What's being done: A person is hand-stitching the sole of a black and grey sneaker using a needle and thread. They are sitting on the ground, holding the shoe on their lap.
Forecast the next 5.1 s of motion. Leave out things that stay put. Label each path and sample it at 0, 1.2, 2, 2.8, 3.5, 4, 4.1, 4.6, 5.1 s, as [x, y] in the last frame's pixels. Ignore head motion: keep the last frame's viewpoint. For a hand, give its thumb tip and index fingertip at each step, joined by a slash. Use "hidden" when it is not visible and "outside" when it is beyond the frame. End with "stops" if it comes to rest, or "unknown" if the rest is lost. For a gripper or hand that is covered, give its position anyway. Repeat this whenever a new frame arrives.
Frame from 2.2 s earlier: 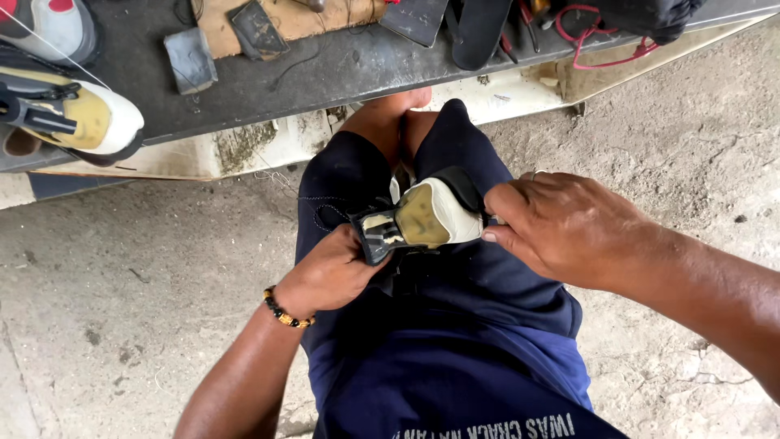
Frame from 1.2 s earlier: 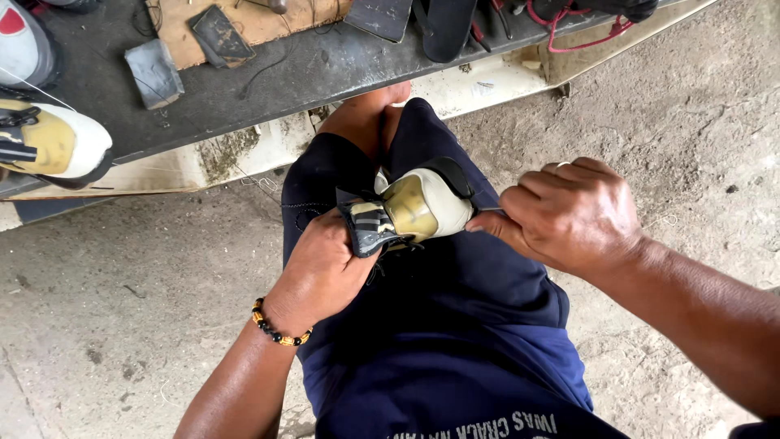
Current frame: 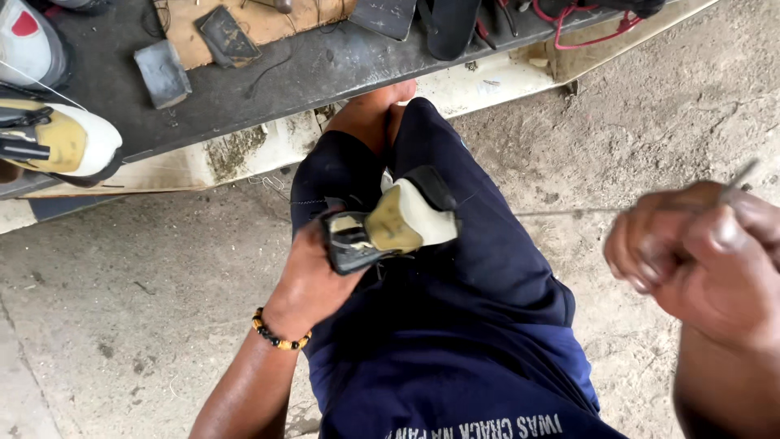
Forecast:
black, grey and tan sneaker: [392, 222] [357, 234] [358, 234] [358, 234] [355, 235] [357, 235] [357, 234] [344, 242] [345, 220]
stitching awl: [731, 189] [451, 220] [474, 243] [445, 221] [547, 259] [446, 224] [429, 223] [410, 219] [417, 186]
thin black thread: [548, 212] [300, 203] [296, 201] [296, 201] [293, 202] [297, 202] [298, 202] [302, 200] [294, 190]
left hand: [377, 248]/[375, 229] [278, 255]/[278, 226] [274, 258]/[298, 241] [275, 252]/[297, 250] [277, 275]/[286, 258] [319, 267]/[321, 265] [319, 268]/[323, 266] [294, 287]/[274, 317] [328, 271]/[332, 261]
right hand: [708, 225]/[655, 271] [466, 222]/[451, 211] [482, 250]/[468, 241] [464, 228]/[448, 212] [565, 252]/[546, 250] [472, 232]/[490, 225] [399, 263]/[442, 242] [385, 255]/[433, 239] [373, 238]/[362, 153]

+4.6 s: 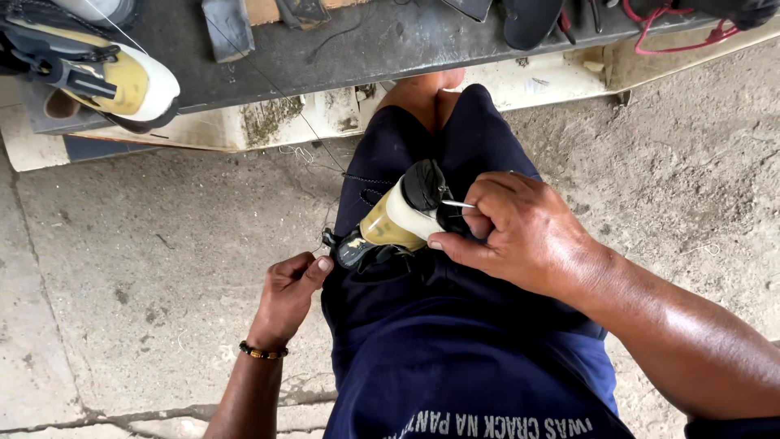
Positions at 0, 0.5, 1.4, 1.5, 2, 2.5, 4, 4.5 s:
black, grey and tan sneaker: [396, 219] [410, 196] [452, 224] [452, 220] [469, 229] [481, 223] [483, 219] [465, 224]
stitching awl: [468, 206] [493, 171] [543, 146] [540, 143] [539, 156] [597, 213] [584, 200] [549, 196]
thin black thread: [341, 174] [337, 163] [327, 136] [329, 131] [333, 158] stops
left hand: [330, 259]/[306, 286] [385, 247]/[388, 237] [346, 159]/[332, 148] [402, 164]/[395, 163] [503, 205]/[503, 179] [489, 191]/[496, 170] [514, 200]/[519, 189] [500, 203]/[496, 194]
right hand: [436, 239]/[490, 229] [437, 219]/[440, 129] [510, 153]/[506, 128] [508, 155]/[504, 128] [518, 168]/[510, 138] [614, 226]/[586, 192] [585, 202]/[566, 193] [547, 194]/[548, 193]

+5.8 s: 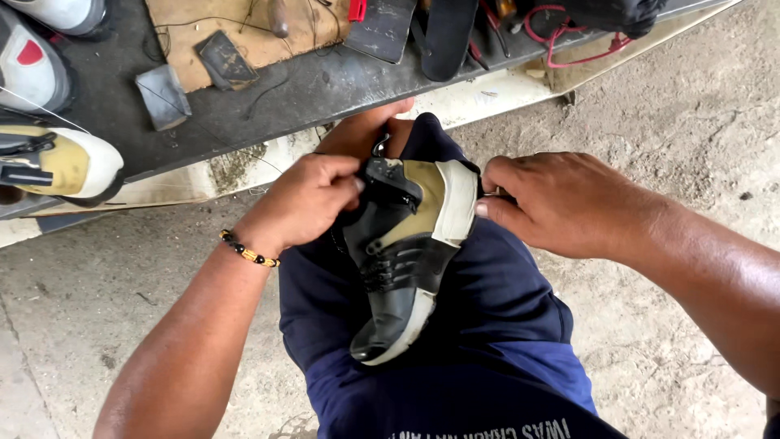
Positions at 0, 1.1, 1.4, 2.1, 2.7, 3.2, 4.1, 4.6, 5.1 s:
black, grey and tan sneaker: [408, 250] [420, 265] [415, 263] [424, 263] [424, 265] [428, 260] [416, 255] stops
stitching awl: [497, 195] [490, 213] [487, 211] [492, 213] [509, 211] [508, 193] [515, 226] [512, 200] [507, 197]
thin black thread: [274, 167] [304, 205] [303, 208] [311, 206] [315, 206] [324, 213] [317, 181] [340, 214] [568, 187]
left hand: [368, 191]/[360, 210] [415, 239]/[436, 233] [410, 236]/[428, 239] [408, 240]/[421, 240] [393, 236]/[410, 224] [402, 235]/[408, 242] [322, 209]/[314, 236] [312, 222]/[316, 237] [332, 220]/[337, 219]
right hand: [483, 212]/[501, 198] [478, 224]/[500, 226] [477, 220]/[498, 222] [484, 228]/[507, 219] [475, 235]/[536, 224] [527, 201]/[516, 229] [511, 234]/[508, 224] [516, 204]/[505, 193] [689, 240]/[676, 239]

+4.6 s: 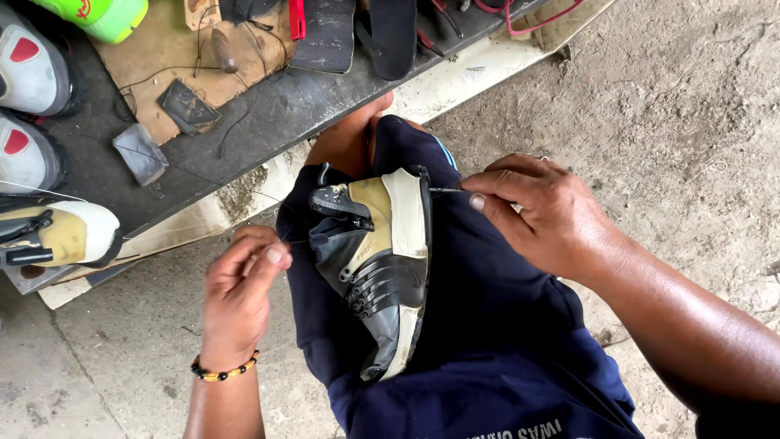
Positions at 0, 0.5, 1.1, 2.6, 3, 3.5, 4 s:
stitching awl: [469, 191] [465, 188] [460, 185] [463, 225] [465, 228] [480, 227] [453, 219]
thin black thread: [292, 241] [506, 176] [282, 210] [259, 233] stops
left hand: [277, 250]/[285, 263] [300, 242]/[306, 240] [327, 255]/[344, 234] [372, 240]/[369, 220] [372, 239]/[367, 220] [398, 246]/[403, 217] [394, 243]/[390, 230]
right hand: [474, 195]/[461, 186] [655, 207]/[638, 210] [417, 227]/[471, 201] [464, 245]/[447, 213] [469, 239]/[447, 218] [490, 233]/[465, 223] [445, 223]/[442, 219]

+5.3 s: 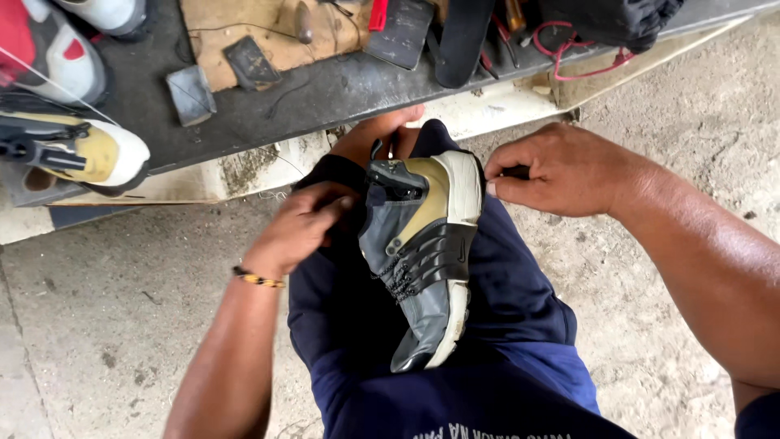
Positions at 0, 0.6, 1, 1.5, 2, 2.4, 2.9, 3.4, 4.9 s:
stitching awl: [509, 174] [506, 179] [504, 187] [509, 180] [507, 186] [504, 193] [488, 204] [487, 201] [510, 195]
thin black thread: [292, 168] [300, 166] [301, 167] [346, 192] [301, 166] [304, 168] [312, 216] [316, 218] [340, 194]
left hand: [344, 201]/[353, 196] [361, 189]/[366, 179] [392, 194]/[398, 197] [278, 200]/[289, 188] [386, 210]/[402, 199] [417, 223]/[429, 199] [410, 234]/[420, 224] [406, 217]/[419, 212] [309, 192]/[304, 207]
right hand: [493, 185]/[489, 182] [490, 189]/[488, 189] [486, 193]/[489, 197] [486, 195]/[490, 190] [485, 198]/[490, 194] [481, 202]/[492, 199] [477, 215]/[498, 222] [479, 213]/[510, 217] [460, 209]/[493, 209]

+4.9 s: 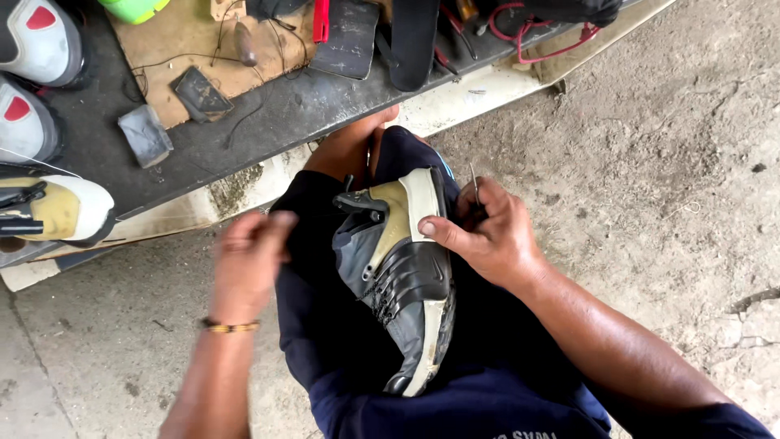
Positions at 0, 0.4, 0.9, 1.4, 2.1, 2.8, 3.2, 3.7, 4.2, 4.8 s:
black, grey and tan sneaker: [402, 268] [399, 267] [404, 268] [405, 265] [403, 267] [405, 265] [404, 262] [381, 269] [372, 277] [372, 275]
stitching awl: [477, 201] [471, 200] [483, 195] [484, 196] [750, 202] [491, 202] [485, 197] [518, 216] [465, 250] [460, 248]
thin black thread: [311, 217] [284, 232] [281, 227] [281, 228] [554, 169] [281, 222] [308, 223] [367, 214] [441, 203] [441, 203]
left hand: [278, 221]/[275, 236] [290, 220]/[274, 191] [356, 212]/[329, 182] [358, 210]/[353, 225] [352, 230]/[355, 246] [343, 234]/[337, 254] [292, 227]/[284, 244] [382, 235]/[383, 223] [366, 246]/[360, 242] [366, 247]/[366, 235]
right hand: [427, 223]/[463, 217] [429, 223]/[458, 221] [486, 197]/[474, 187] [485, 199]/[473, 190] [734, 195]/[710, 218] [432, 220]/[481, 218] [432, 219]/[475, 219] [489, 206]/[487, 191] [461, 257]/[441, 227] [460, 256]/[441, 232]

